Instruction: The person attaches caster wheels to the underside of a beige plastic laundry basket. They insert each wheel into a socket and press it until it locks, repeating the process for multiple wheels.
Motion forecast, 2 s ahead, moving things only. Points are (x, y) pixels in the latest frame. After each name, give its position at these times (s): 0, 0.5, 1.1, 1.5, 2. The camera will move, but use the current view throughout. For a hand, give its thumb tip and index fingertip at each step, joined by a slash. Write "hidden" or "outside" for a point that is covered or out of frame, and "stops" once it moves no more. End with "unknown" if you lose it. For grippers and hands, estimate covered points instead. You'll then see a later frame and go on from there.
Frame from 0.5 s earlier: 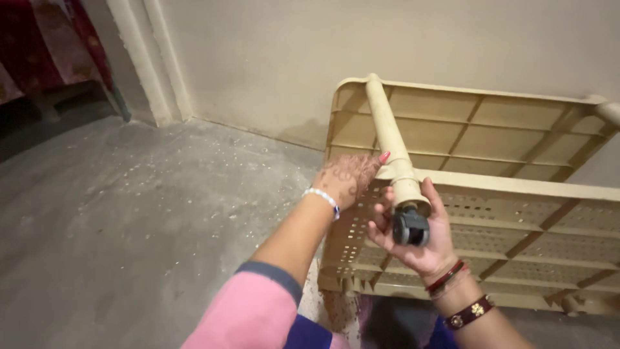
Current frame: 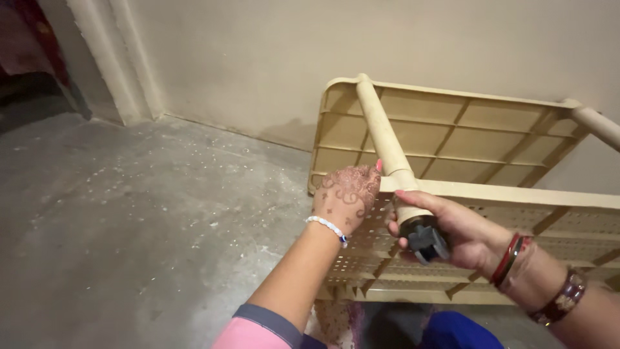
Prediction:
left hand: (370, 181)/(370, 180) (366, 178)/(365, 179) (368, 167)/(363, 186) (363, 180)/(360, 183) (366, 178)/(360, 182)
right hand: (401, 193)/(392, 206) (437, 191)/(398, 203) (411, 185)/(392, 209) (421, 185)/(391, 207) (420, 193)/(407, 208)

